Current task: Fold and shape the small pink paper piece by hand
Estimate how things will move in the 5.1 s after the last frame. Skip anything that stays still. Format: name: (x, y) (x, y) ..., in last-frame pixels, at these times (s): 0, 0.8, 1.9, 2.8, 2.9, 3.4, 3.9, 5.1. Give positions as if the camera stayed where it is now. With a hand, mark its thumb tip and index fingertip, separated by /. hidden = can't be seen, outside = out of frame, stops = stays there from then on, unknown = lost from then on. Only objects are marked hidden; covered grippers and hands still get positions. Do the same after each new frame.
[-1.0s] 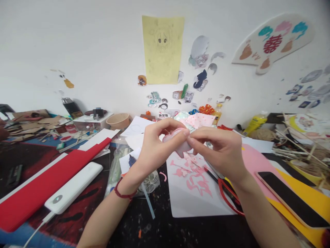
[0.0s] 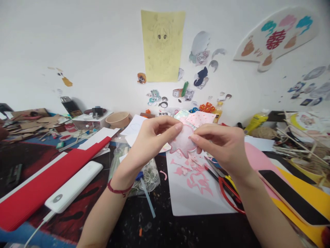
small pink paper cutout: (183, 141) (181, 147) (178, 141) (177, 141) (177, 141) (178, 139) stops
left hand: (187, 127)/(185, 133) (191, 134)/(187, 139) (189, 129)/(184, 135) (185, 127)/(185, 132) (184, 127)/(183, 133) (186, 125)/(181, 133) (187, 125)/(181, 132) (180, 119)/(182, 123)
right hand: (191, 137)/(193, 143) (184, 141)/(187, 147) (184, 138)/(184, 143) (185, 138)/(185, 142) (185, 138)/(185, 142) (185, 137)/(186, 142) (184, 138)/(186, 142) (186, 136)/(188, 140)

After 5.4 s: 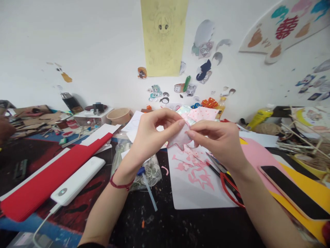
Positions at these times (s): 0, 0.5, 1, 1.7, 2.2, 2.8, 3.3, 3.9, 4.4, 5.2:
left hand: (188, 121)/(184, 124) (193, 127)/(188, 131) (189, 128)/(188, 130) (198, 131)/(192, 129) (199, 131)/(193, 129) (201, 128)/(193, 130) (201, 130)/(192, 132) (195, 126)/(187, 129) (196, 124)/(186, 129) (186, 122)/(183, 127)

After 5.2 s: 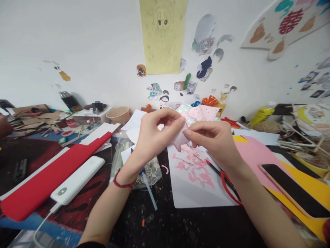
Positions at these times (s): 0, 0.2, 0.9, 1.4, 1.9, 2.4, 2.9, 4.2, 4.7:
small pink paper cutout: (179, 136) (179, 136) (179, 135) (180, 135) (180, 135) (179, 133) (179, 133) (193, 119) (197, 118)
left hand: (186, 120)/(182, 126) (186, 120)/(183, 125) (185, 114)/(186, 127) (192, 123)/(188, 129) (192, 126)/(188, 130) (189, 124)/(186, 127) (190, 124)/(186, 127) (191, 128)/(201, 122) (191, 125)/(205, 123)
right hand: (184, 134)/(187, 140) (183, 133)/(186, 140) (185, 133)/(188, 139) (186, 132)/(189, 139) (186, 133)/(188, 138) (182, 137)/(183, 133) (185, 131)/(185, 134) (197, 125)/(196, 128) (204, 121)/(203, 124)

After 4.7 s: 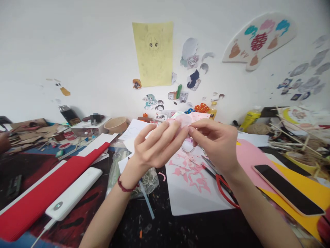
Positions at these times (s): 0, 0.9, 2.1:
left hand: (178, 132)/(188, 130) (179, 135)/(187, 132) (173, 129)/(190, 122)

